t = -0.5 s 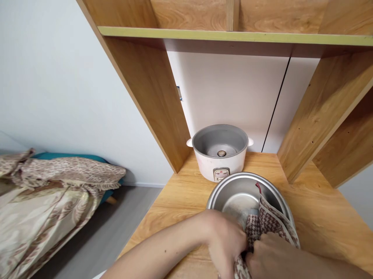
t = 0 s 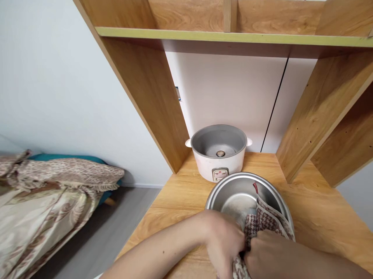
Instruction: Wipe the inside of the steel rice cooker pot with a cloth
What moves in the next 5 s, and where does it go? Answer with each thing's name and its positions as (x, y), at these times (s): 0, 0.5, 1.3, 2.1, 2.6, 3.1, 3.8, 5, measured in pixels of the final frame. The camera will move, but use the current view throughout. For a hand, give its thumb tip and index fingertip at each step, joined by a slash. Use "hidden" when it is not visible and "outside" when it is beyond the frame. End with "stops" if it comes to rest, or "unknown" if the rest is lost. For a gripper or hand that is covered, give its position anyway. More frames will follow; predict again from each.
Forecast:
left hand: outside/(224, 258) outside/(226, 257) outside/(223, 259) outside/(225, 257) outside/(222, 260) outside/(221, 262) outside/(224, 260) outside/(219, 270)
right hand: outside/(256, 278) outside outside outside outside/(256, 274) outside (251, 278)/(261, 276) outside/(262, 277)

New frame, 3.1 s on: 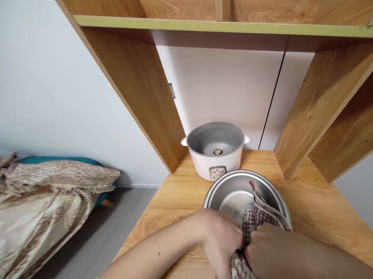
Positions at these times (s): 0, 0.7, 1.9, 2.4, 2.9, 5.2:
brown checkered cloth: (251, 228) (253, 228) (249, 230) (253, 226) (249, 234) (249, 236)
left hand: outside/(220, 260) outside/(222, 258) outside/(218, 269) outside/(228, 268) outside/(227, 262) outside/(226, 263)
right hand: outside (250, 275)/(260, 273) outside/(261, 273) (249, 278)/(253, 272) outside/(265, 266) outside

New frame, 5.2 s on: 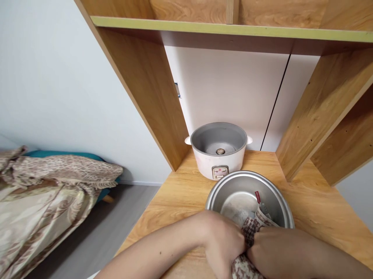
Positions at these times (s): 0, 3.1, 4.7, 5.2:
brown checkered cloth: (250, 236) (255, 252) (249, 236) (249, 236)
right hand: outside (254, 235)/(252, 232) outside outside

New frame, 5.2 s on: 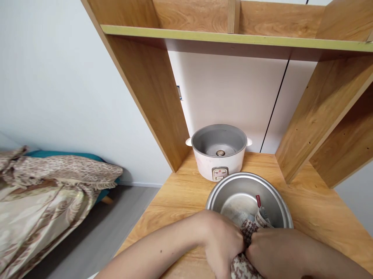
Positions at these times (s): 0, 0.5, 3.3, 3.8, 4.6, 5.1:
left hand: outside/(221, 261) outside/(220, 268) outside/(223, 267) outside/(226, 269) outside/(224, 270) outside/(226, 262)
right hand: outside outside outside/(255, 278) outside outside/(252, 277) outside/(258, 278)

